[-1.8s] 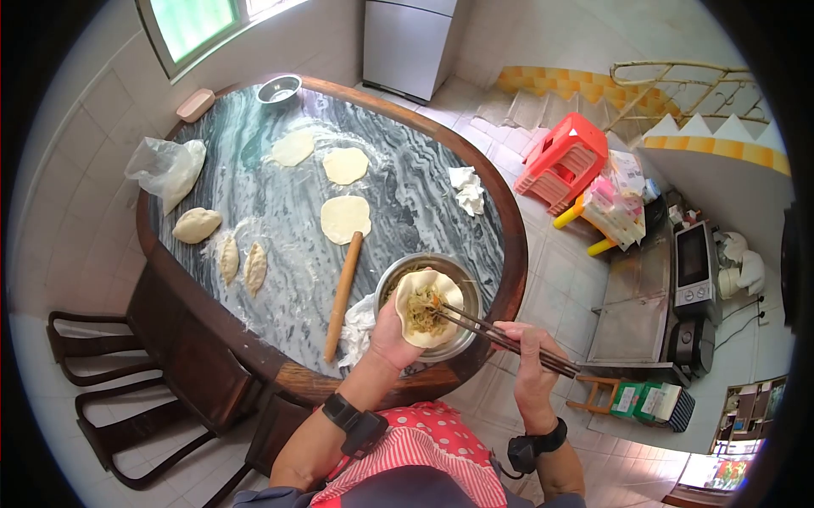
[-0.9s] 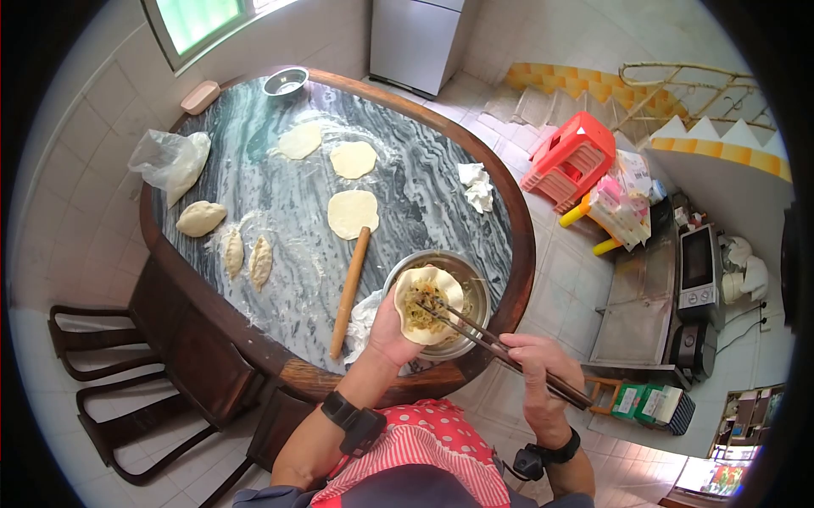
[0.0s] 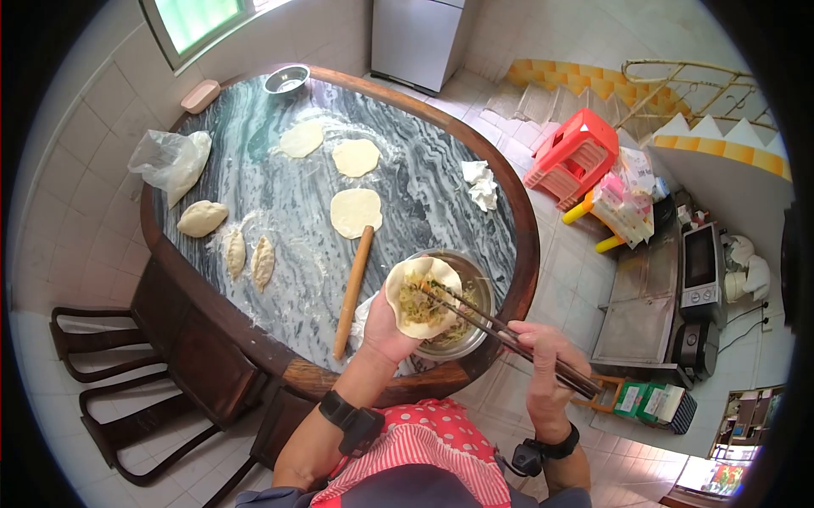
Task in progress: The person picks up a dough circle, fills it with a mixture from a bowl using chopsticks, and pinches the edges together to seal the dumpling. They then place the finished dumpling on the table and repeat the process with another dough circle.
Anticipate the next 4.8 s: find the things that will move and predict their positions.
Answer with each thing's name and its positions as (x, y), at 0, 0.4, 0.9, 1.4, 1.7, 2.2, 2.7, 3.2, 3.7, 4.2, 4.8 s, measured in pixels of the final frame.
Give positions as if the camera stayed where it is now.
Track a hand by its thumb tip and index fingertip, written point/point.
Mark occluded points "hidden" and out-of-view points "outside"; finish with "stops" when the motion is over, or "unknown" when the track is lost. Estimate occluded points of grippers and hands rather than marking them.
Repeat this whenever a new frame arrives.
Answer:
dough wrapper with vegetable filling: (424, 297) (418, 291) (381, 287) (377, 296) (380, 295) (403, 286) (434, 288) (426, 290) (421, 290) (418, 291) (411, 283)
pair of dark wooden chopsticks: (509, 338) (513, 345) (522, 342) (515, 332) (508, 328) (529, 341) (552, 339) (518, 349) (515, 337) (503, 342) (504, 355)
left hand: (401, 271)/(428, 257) (400, 265)/(426, 253) (367, 260)/(384, 235) (356, 269)/(381, 252) (360, 270)/(382, 252) (383, 261)/(396, 238) (413, 263)/(436, 254) (406, 265)/(429, 253) (398, 266)/(422, 252) (398, 266)/(422, 252) (391, 258)/(412, 247)
right hand: (534, 339)/(521, 338) (538, 344)/(526, 345) (542, 333)/(527, 332) (526, 320)/(512, 322) (533, 315)/(514, 322) (560, 332)/(538, 334) (604, 338)/(573, 333) (541, 351)/(527, 349) (549, 335)/(528, 335) (535, 338)/(516, 340) (527, 351)/(514, 355)

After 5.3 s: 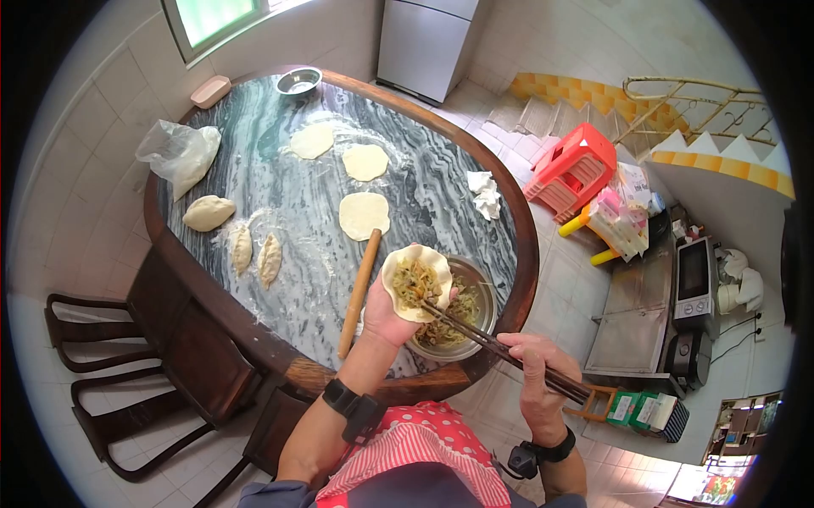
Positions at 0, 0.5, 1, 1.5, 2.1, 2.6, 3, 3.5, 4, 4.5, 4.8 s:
dough wrapper with vegetable filling: (416, 283) (421, 288) (419, 289) (419, 291) (416, 295) (373, 295) (375, 301) (342, 273) (307, 249) (308, 239) (311, 237)
pair of dark wooden chopsticks: (506, 351) (491, 341) (506, 351) (503, 360) (490, 336) (493, 357) (465, 358) (458, 353) stops
left hand: (396, 258)/(418, 245) (402, 263)/(425, 251) (400, 263)/(424, 252) (400, 266)/(423, 254) (396, 265)/(423, 256) (349, 264)/(373, 247) (351, 266)/(378, 247) (334, 240)/(364, 237) (299, 221)/(324, 215) (303, 213)/(329, 208) (307, 211)/(331, 206)
right hand: (524, 350)/(515, 349) (512, 339)/(502, 342) (528, 351)/(517, 352) (518, 355)/(510, 354) (518, 333)/(506, 338) (490, 360)/(495, 358) (467, 379)/(466, 366) (387, 309)/(378, 306) (315, 288)/(317, 288) (307, 291)/(312, 274) (306, 289)/(303, 271)

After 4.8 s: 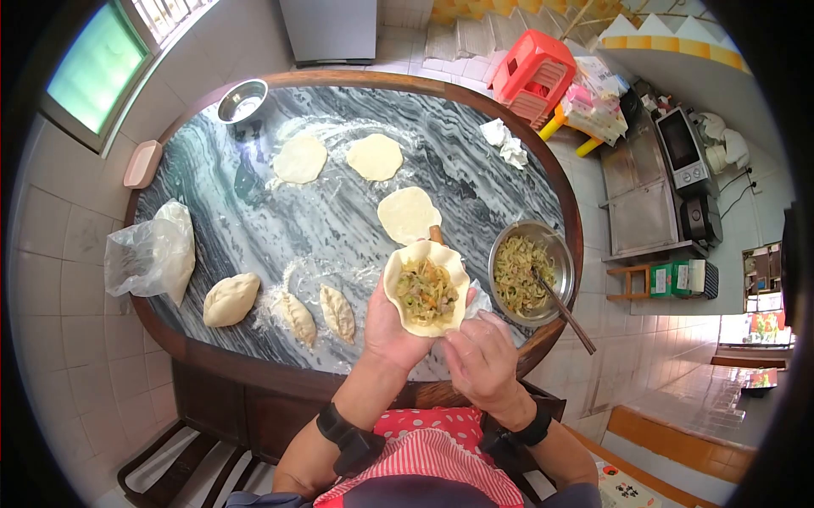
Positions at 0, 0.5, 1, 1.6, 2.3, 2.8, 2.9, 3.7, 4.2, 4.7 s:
dough wrapper with vegetable filling: (426, 288) (422, 277) (420, 274) (420, 281) (406, 261) (404, 261) (406, 263) (403, 250) (399, 246) (409, 254)
left hand: (394, 258)/(425, 241) (392, 247)/(423, 230) (387, 242)/(422, 225) (393, 245)/(427, 231) (385, 242)/(417, 228) (380, 244)/(412, 229) (375, 243)/(413, 229) (357, 232)/(413, 225) (360, 225)/(404, 218) (351, 220)/(390, 206)
right hand: (449, 342)/(452, 332) (451, 331)/(451, 320) (470, 284)/(480, 266) (444, 277)/(449, 271) (404, 298)/(413, 284) (417, 286)/(424, 279) (424, 283)/(426, 272) (404, 270)/(418, 243) (416, 245)/(416, 237) (455, 282)/(446, 274)

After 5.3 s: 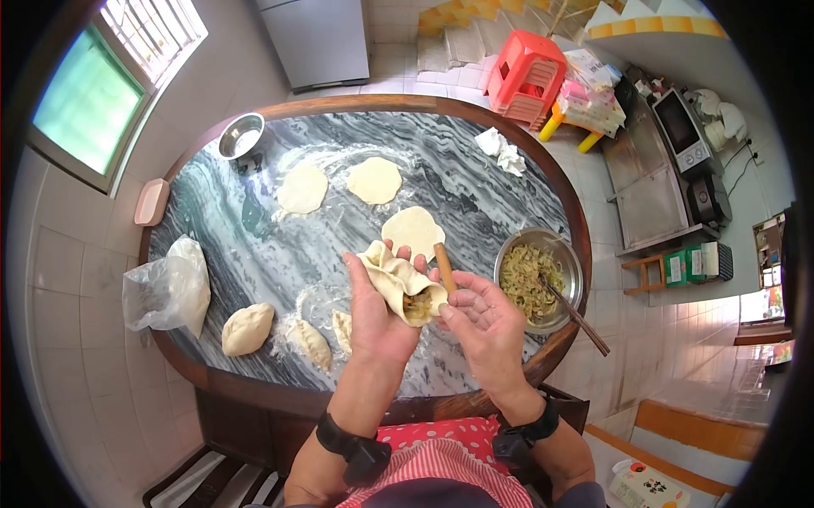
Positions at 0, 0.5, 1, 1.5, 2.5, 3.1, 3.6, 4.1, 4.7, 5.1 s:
right hand: (444, 307)/(447, 287) (432, 313)/(431, 302) (421, 327)/(427, 308) (428, 312)/(432, 278) (422, 315)/(434, 289) (418, 312)/(428, 285) (443, 304)/(455, 282) (425, 330)/(440, 309) (421, 328)/(422, 308) (421, 327)/(427, 305)

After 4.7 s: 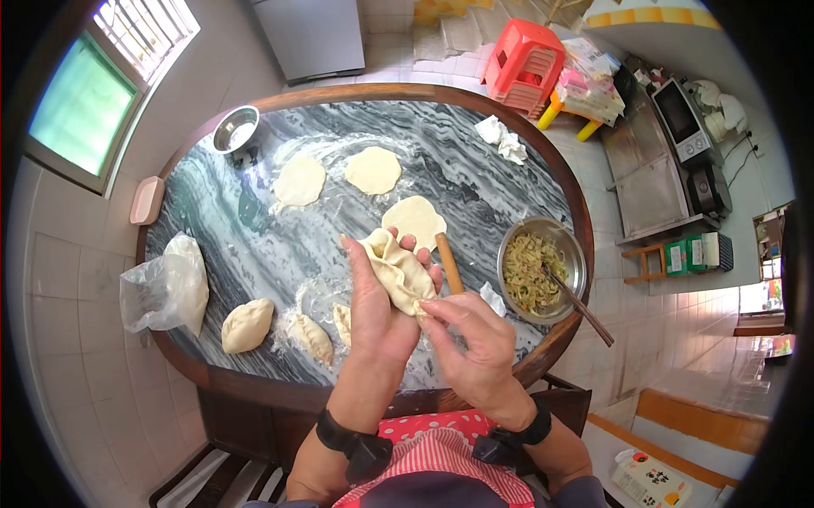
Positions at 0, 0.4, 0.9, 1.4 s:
left hand: (342, 242)/(389, 233) (351, 250)/(395, 237) (357, 254)/(403, 230) (367, 257)/(407, 234)
right hand: (426, 322)/(428, 302) (426, 321)/(433, 298) (429, 315)/(439, 292) (418, 307)/(428, 288)

